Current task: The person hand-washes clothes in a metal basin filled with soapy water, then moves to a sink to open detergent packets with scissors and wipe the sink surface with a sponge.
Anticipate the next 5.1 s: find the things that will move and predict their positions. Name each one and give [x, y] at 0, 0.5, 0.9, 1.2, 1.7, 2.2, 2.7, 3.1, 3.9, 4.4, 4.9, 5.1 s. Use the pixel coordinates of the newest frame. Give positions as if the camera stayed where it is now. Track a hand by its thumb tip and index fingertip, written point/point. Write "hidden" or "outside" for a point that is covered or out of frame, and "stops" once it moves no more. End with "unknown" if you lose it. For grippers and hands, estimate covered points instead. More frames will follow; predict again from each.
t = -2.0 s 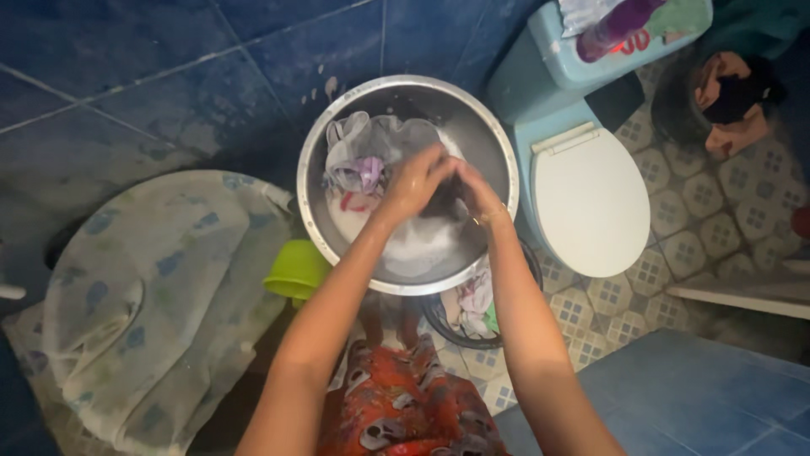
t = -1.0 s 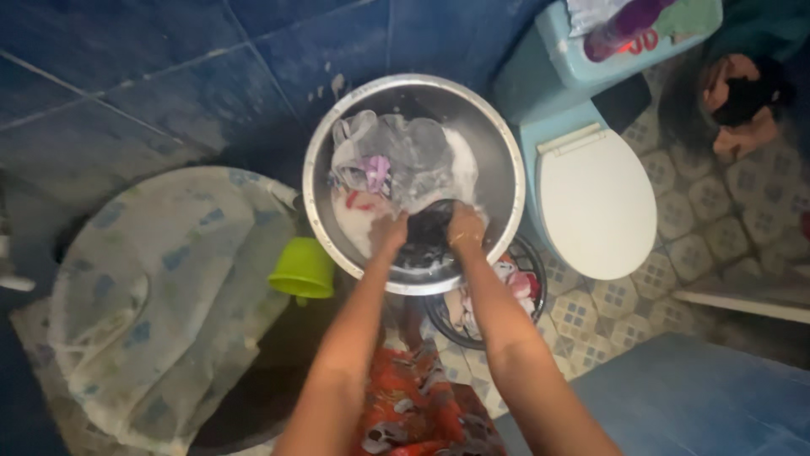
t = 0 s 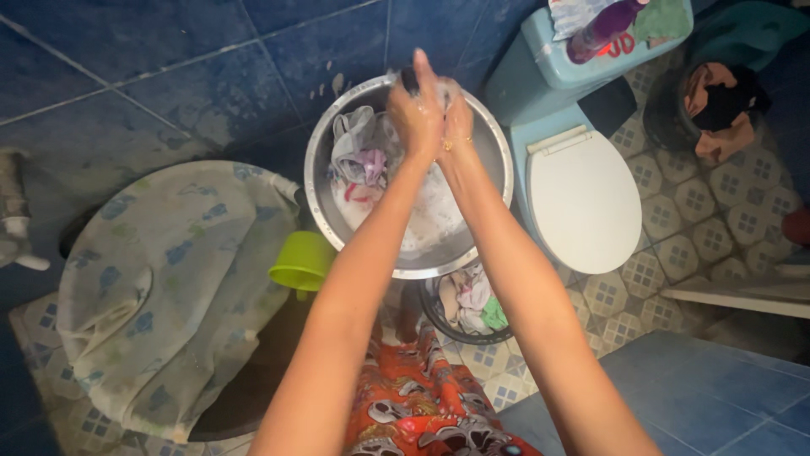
black garment: [411, 84] [480, 161] hidden hidden hidden hidden [481, 244] stops
dark gray garment: [390, 139] [390, 139] [390, 139] [390, 139] [402, 110] [380, 88] [415, 146] [420, 131] [442, 176] [418, 144] [426, 142] [434, 123]
left hand: [423, 54]/[422, 77] [406, 80]/[412, 85] [398, 167]/[381, 163] [412, 170]/[404, 174] [398, 162]/[393, 156] [417, 130]/[431, 130] [386, 157]/[378, 152] [363, 107]/[359, 107] [427, 184]/[422, 186] [389, 145]/[393, 138] [461, 145]/[437, 126] [457, 124]/[433, 111]
right hand: [436, 84]/[428, 85] [481, 153]/[487, 154] [448, 180]/[446, 179] [436, 150]/[430, 144] [433, 145]/[438, 134] [419, 130]/[439, 118] [471, 138]/[484, 157] [477, 153]/[483, 153] [437, 213]/[443, 186] [466, 132]/[449, 132] [456, 131]/[437, 130] [454, 128]/[438, 129]

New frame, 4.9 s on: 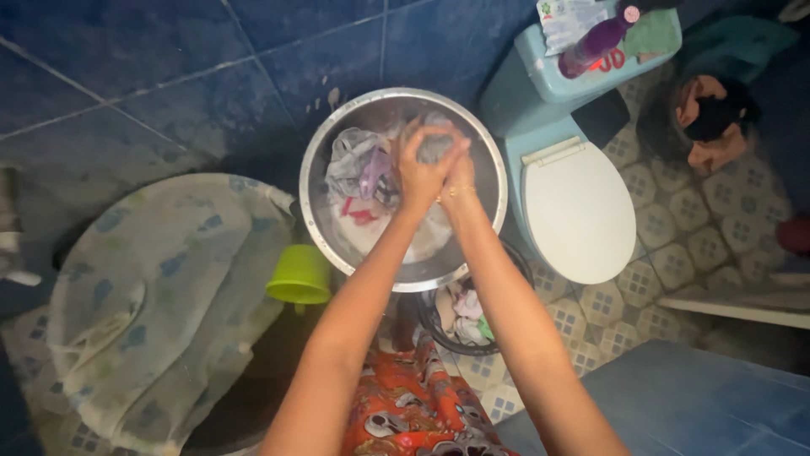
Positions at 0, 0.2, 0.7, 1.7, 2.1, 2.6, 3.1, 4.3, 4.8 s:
dark gray garment: [433, 146] [442, 124] [456, 139] [530, 257] [537, 321] stops
pink and green patterned garment: hidden hidden hidden [423, 189] [436, 185] [454, 179] [499, 88] [503, 112] [528, 294]
left hand: [468, 144]/[444, 123] [465, 120]/[439, 106] [480, 139]/[470, 113] [415, 154]/[412, 152] [411, 192]/[390, 170] [402, 172]/[396, 159] [414, 126]/[457, 133] [509, 115]/[502, 118] [478, 191]/[469, 183]
right hand: [463, 125]/[443, 123] [460, 123]/[444, 122] [492, 111]/[462, 97] [507, 201]/[508, 197] [440, 199]/[471, 176] [463, 156]/[468, 162] [565, 74]/[591, 59] [515, 124]/[493, 120] [528, 214]/[531, 217]

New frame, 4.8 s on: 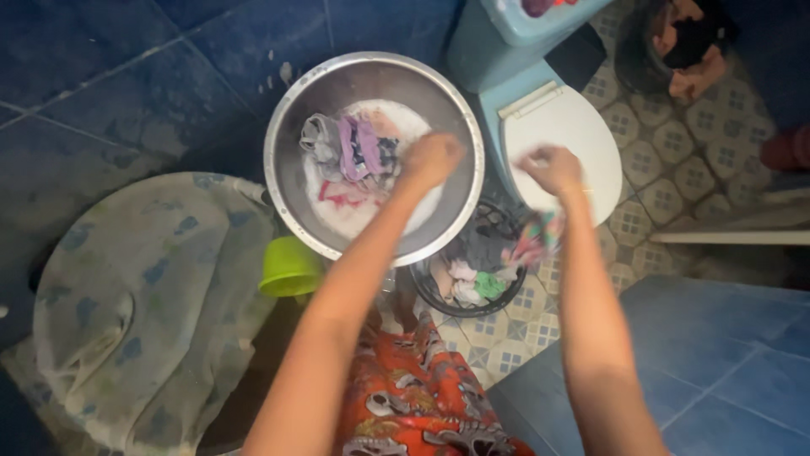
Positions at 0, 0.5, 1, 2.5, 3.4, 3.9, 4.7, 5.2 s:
pink and green patterned garment: [534, 241] hidden hidden hidden [504, 262] stops
purple and checkered garment: [366, 149] [366, 160] [356, 115] [377, 101] [371, 85] [361, 68] [504, 225] [501, 278]
pink garment with red trim: [343, 196] [343, 196] [343, 196] [343, 196] [343, 196] [343, 196] [343, 196] [402, 182]
left hand: [457, 149]/[447, 144] [370, 193]/[362, 160] [373, 121]/[390, 110] [421, 105]/[376, 67] [376, 31]/[385, 27] [338, 25]/[372, 47] [359, 95]/[353, 93] [395, 173]/[389, 155]
right hand: [516, 160]/[520, 162] [395, 166]/[395, 164] [377, 107]/[387, 110] [429, 74]/[409, 74] [408, 31]/[384, 41] [403, 37]/[392, 42] [452, 150]/[451, 143] [445, 185]/[441, 160]

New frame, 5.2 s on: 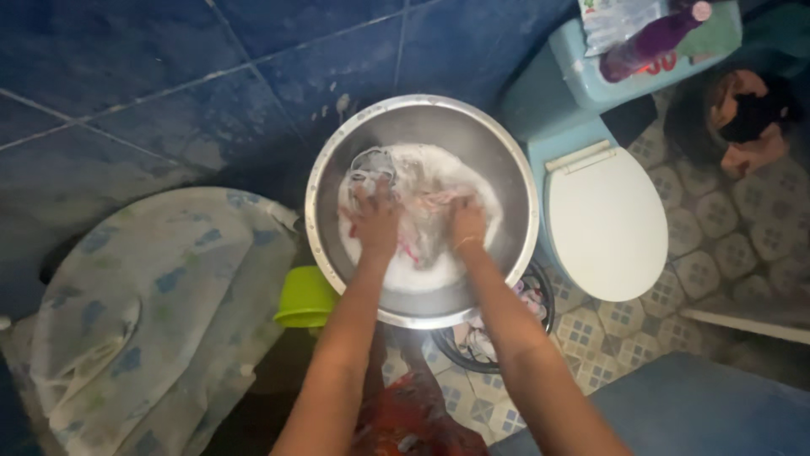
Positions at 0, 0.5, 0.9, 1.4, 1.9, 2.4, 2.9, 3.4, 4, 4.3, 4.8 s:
pink garment with red trim: [411, 228] [417, 229] [433, 199] [437, 195] [444, 173] [452, 165] [536, 285] [526, 305] stops
light gray garment with white trim: [372, 170] [372, 170] [372, 170] [372, 170] [372, 170] [372, 170] [372, 170] [399, 208] [392, 211] [380, 242] [381, 242]
left hand: [401, 215]/[397, 198] [404, 184]/[405, 181] [382, 166]/[405, 157] [436, 167]/[419, 146] [443, 132]/[447, 124] [451, 138]/[451, 133] [443, 160]/[444, 155] [439, 229]/[430, 221] [391, 208]/[401, 204] [364, 218]/[359, 215] [416, 227]/[395, 212]
right hand: [447, 232]/[446, 208] [422, 216]/[418, 214] [462, 154]/[464, 146] [492, 189]/[463, 189] [453, 146]/[459, 142] [445, 171]/[453, 158] [511, 232]/[510, 219] [456, 199]/[444, 200] [414, 190]/[418, 198] [416, 234]/[419, 216] [400, 225]/[400, 207]

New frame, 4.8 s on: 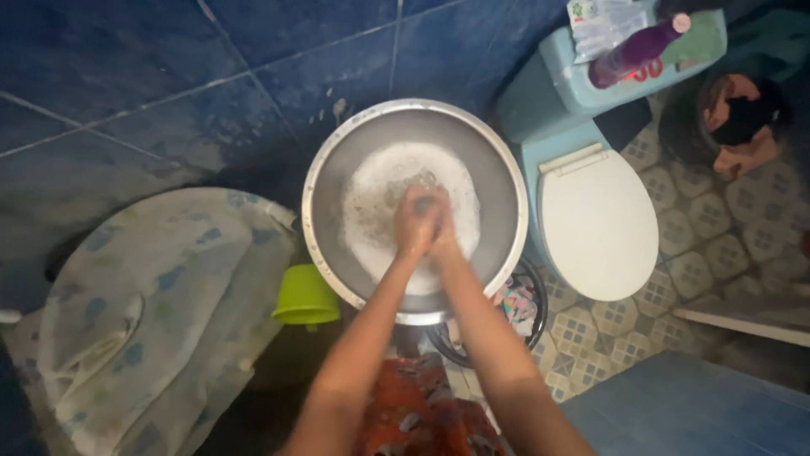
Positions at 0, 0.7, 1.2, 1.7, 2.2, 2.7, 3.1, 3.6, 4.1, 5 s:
light gray garment with white trim: [424, 203] [494, 129] [485, 192] [512, 278] stops
purple bottle: [632, 53] [632, 53] [632, 53] [632, 53] [632, 53] [632, 53] [632, 53] [632, 53] [610, 1] outside
red bottle cap: hidden [710, 119] [710, 119] [710, 119] [710, 119] [710, 119] [710, 119] [710, 119] outside outside
left hand: [439, 206]/[419, 188] [471, 74]/[473, 116] [469, 146]/[471, 146] [470, 133]/[499, 139] [467, 132]/[481, 130] [457, 107]/[450, 84] [469, 123]/[466, 115] [526, 92]/[511, 77] [582, 28]/[548, 4] [634, 20]/outside
right hand: [424, 201]/[424, 184] [465, 108]/[451, 104] [478, 163]/[470, 165] [444, 228]/[424, 206] [477, 125]/[464, 126] [491, 131]/[487, 130] [487, 133]/[486, 128] [571, 68]/[572, 63] [562, 36]/[560, 25] outside

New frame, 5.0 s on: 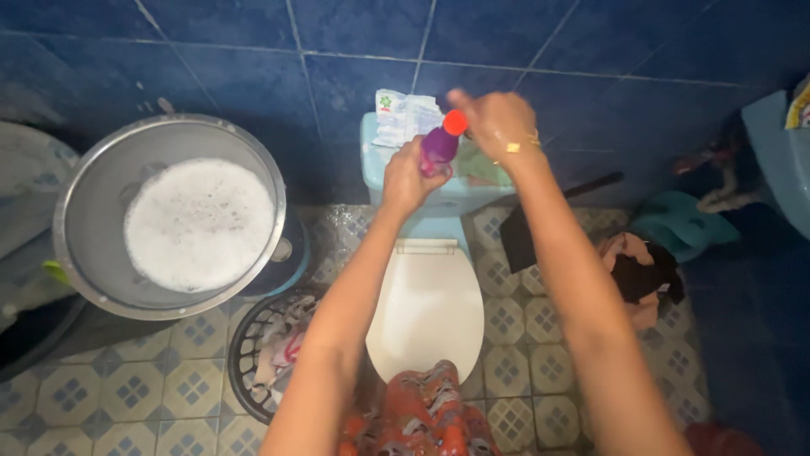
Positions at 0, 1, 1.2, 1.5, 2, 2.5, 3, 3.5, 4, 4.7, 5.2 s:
purple bottle: [438, 149] [452, 174] [430, 162] [334, 183] [301, 189] [519, 190] outside outside outside outside outside
red bottle cap: [456, 123] [441, 129] [439, 130] [323, 157] [285, 162] [532, 156] outside outside outside outside outside
white Ariel detergent packet: [406, 118] [406, 118] [406, 118] [347, 119] [346, 129] [522, 136] outside outside outside outside outside
left hand: [445, 175]/[427, 143] [448, 200]/[438, 153] [438, 189]/[414, 148] [371, 194]/[344, 172] [344, 191]/[312, 175] [512, 189]/[489, 149] [760, 214]/[754, 167] outside outside outside outside
right hand: [455, 97]/[469, 113] [459, 128]/[463, 117] [461, 110]/[467, 108] [387, 112]/[396, 104] [357, 99]/[367, 101] [544, 107]/[540, 115] outside outside outside outside outside

